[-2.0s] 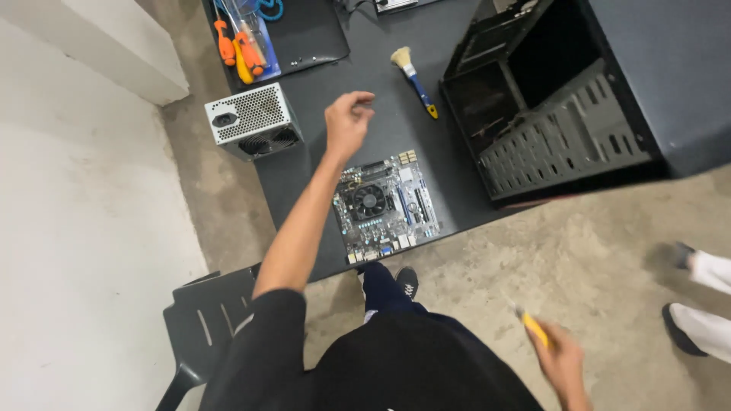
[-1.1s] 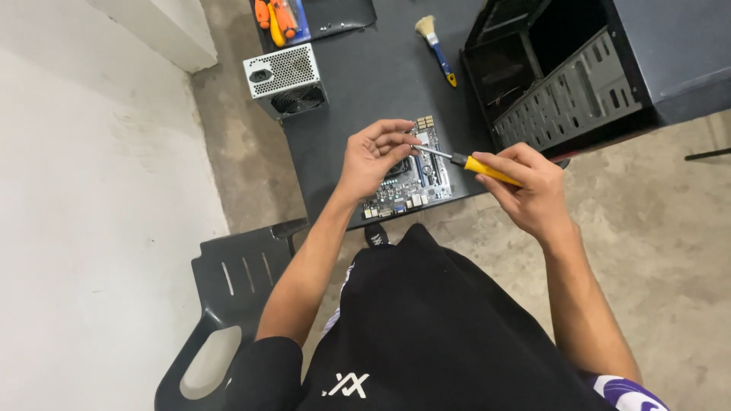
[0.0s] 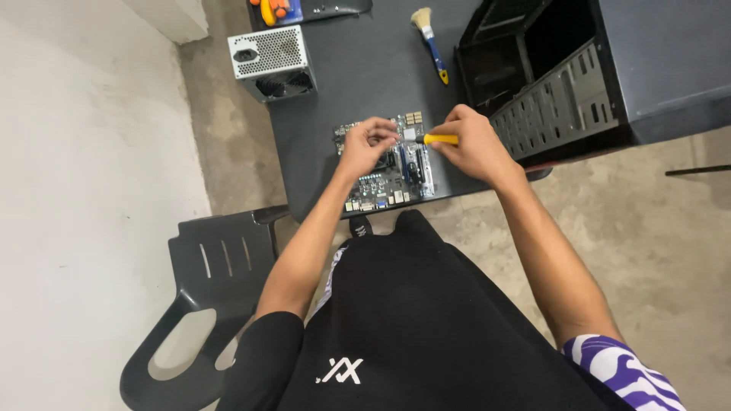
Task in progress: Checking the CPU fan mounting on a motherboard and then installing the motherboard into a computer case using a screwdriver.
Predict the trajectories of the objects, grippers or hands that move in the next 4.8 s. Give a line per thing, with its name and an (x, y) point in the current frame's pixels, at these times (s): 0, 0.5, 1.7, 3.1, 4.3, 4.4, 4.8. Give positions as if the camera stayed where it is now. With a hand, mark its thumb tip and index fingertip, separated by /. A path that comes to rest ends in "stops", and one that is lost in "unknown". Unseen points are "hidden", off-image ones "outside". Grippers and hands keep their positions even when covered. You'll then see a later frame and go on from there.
yellow-handled screwdriver: (429, 139) (414, 122) hidden hidden hidden hidden hidden
left hand: (395, 143)/(399, 127) (388, 135)/(400, 127) (389, 147)/(395, 135) (394, 150)/(393, 138) (380, 142)/(390, 142) (393, 146)/(392, 138) (398, 142)/(391, 133)
right hand: (433, 146)/(431, 134) (415, 128)/(418, 118) (401, 139)/(402, 130) (396, 132)/(399, 127) (397, 131)/(402, 129) (392, 129)/(403, 128) (389, 123)/(398, 123)

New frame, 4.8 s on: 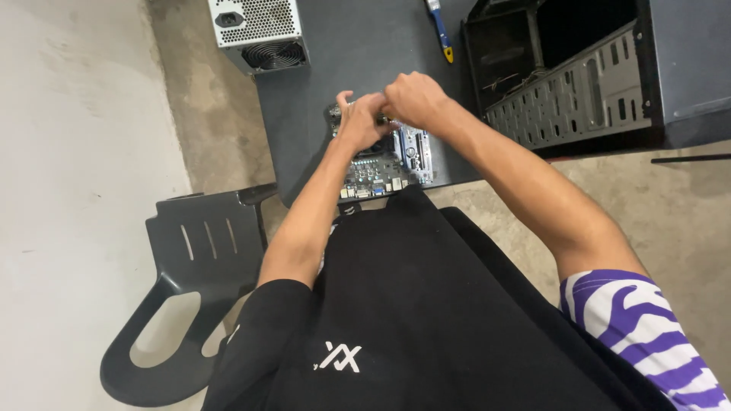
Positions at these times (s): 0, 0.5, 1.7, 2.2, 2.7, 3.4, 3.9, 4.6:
left hand: (397, 125)/(391, 115) (389, 121)/(390, 126) (394, 145)/(395, 115) (393, 155)/(387, 114) (395, 158)/(385, 114) (394, 155)/(386, 111) stops
right hand: (388, 104)/(398, 104) (387, 117)/(396, 104) (400, 107)/(405, 107) (405, 110)/(402, 114) (396, 113)/(388, 101) (398, 121)/(394, 101) (388, 108)/(390, 116) (386, 115)/(389, 115)

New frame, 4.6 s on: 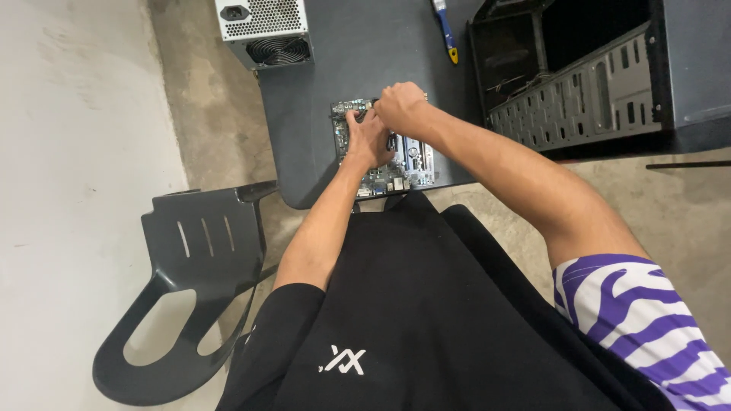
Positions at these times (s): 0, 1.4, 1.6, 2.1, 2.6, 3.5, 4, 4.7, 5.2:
yellow-handled screwdriver: hidden hidden hidden hidden hidden (420, 97) (476, 227) (468, 178) (431, 175)
left hand: (393, 151)/(391, 122) (394, 151)/(392, 127) (392, 148)/(389, 129) (392, 151)/(389, 124) (390, 153)/(388, 123) (390, 161)/(396, 89) outside (443, 79)/(450, 75) (392, 145)/(396, 135)
right hand: (389, 113)/(393, 113) (389, 117)/(387, 112) (387, 125)/(394, 117) (380, 118)/(383, 117) (388, 110)/(391, 115) (424, 97)/(434, 102) (472, 228)/(471, 238) (464, 189)/(471, 179) (433, 185)/(431, 168)

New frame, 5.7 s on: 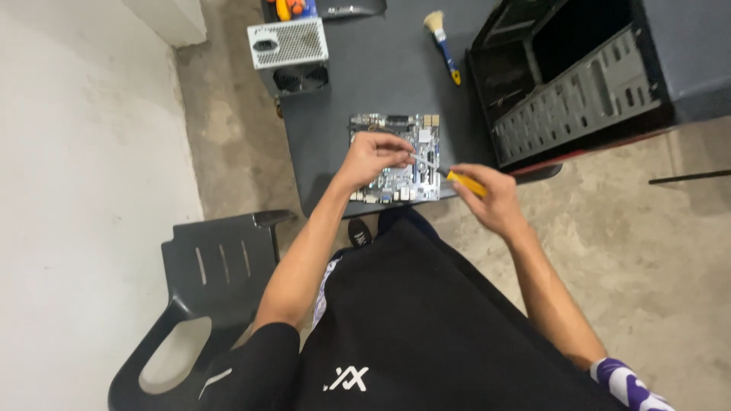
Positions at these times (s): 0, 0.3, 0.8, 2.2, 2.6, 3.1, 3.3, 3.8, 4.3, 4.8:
yellow-handled screwdriver: (450, 176) (449, 177) (449, 166) (433, 165) (430, 162) (422, 160) (423, 157) (419, 153) (413, 151) hidden
left hand: (410, 157)/(412, 146) (407, 162)/(411, 153) (414, 157)/(416, 153) (411, 143)/(429, 145) (408, 149)/(423, 149) (405, 174)/(412, 155) (405, 169)/(410, 158) (415, 161)/(417, 153) (416, 165)/(416, 155) (418, 165)/(411, 156)
right hand: (453, 183)/(449, 168) (451, 182)/(446, 168) (452, 172)/(448, 164) (431, 166)/(435, 161) (430, 164)/(431, 157) (424, 160)/(424, 154) (427, 161)/(424, 154) (420, 154)/(418, 149) (417, 149)/(422, 144) (412, 149)/(422, 146)

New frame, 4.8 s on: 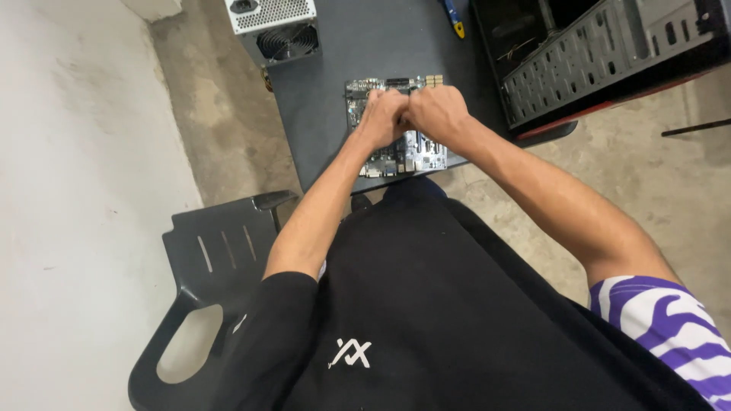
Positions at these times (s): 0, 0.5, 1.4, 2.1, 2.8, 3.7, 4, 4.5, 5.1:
left hand: (416, 131)/(408, 121) (406, 123)/(404, 125) (409, 120)/(408, 122) (414, 120)/(416, 106) (411, 120)/(423, 82) (398, 144)/(416, 89) (388, 138)/(403, 90) (388, 132)/(398, 111) (390, 135)/(400, 100)
right hand: (409, 114)/(419, 110) (411, 116)/(415, 111) (409, 114)/(418, 108) (415, 119)/(421, 106) (422, 112)/(416, 105) (405, 117)/(426, 123) (414, 109)/(415, 117) (410, 113)/(409, 113) (406, 109)/(409, 113)

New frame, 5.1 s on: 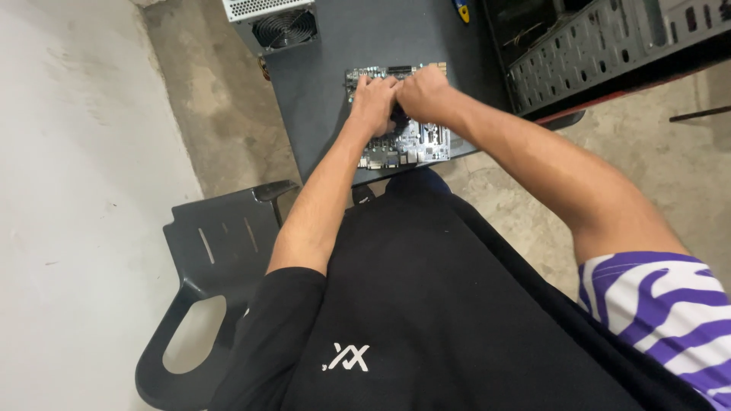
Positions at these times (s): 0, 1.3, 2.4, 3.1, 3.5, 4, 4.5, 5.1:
left hand: (390, 125)/(400, 89) (349, 116)/(347, 112) (361, 115)/(357, 109) (362, 114)/(363, 114) (361, 114)/(365, 117) (360, 114)/(366, 118) (362, 90)/(362, 82) (334, 106)/(334, 106)
right hand: (407, 98)/(410, 102) (413, 112)/(413, 98) (405, 120)/(409, 100) (400, 100)/(403, 101) (399, 96)/(407, 98) (398, 90)/(414, 93) (438, 116)/(439, 123) (474, 202)/(471, 207)

